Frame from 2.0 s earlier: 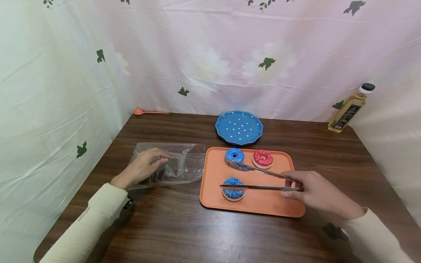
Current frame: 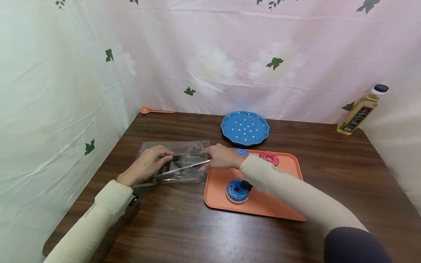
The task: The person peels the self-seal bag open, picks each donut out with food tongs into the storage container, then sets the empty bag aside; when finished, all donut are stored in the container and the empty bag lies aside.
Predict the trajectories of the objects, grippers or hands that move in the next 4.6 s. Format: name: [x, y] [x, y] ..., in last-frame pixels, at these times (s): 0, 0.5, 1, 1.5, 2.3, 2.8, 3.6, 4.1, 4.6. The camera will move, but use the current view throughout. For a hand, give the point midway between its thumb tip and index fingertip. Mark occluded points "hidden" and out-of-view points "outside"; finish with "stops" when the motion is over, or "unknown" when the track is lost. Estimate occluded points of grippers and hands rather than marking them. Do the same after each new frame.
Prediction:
metal food tongs: [186, 163] [174, 163] [183, 162] [197, 162] [209, 161] [239, 166] [287, 183] [299, 196] hidden
blue sprinkled donut: hidden hidden [158, 169] [170, 166] [188, 164] [215, 164] [257, 177] [265, 189] hidden
right hand: [201, 162] [186, 165] [198, 162] [216, 163] [224, 163] [259, 172] [309, 195] [321, 211] unknown

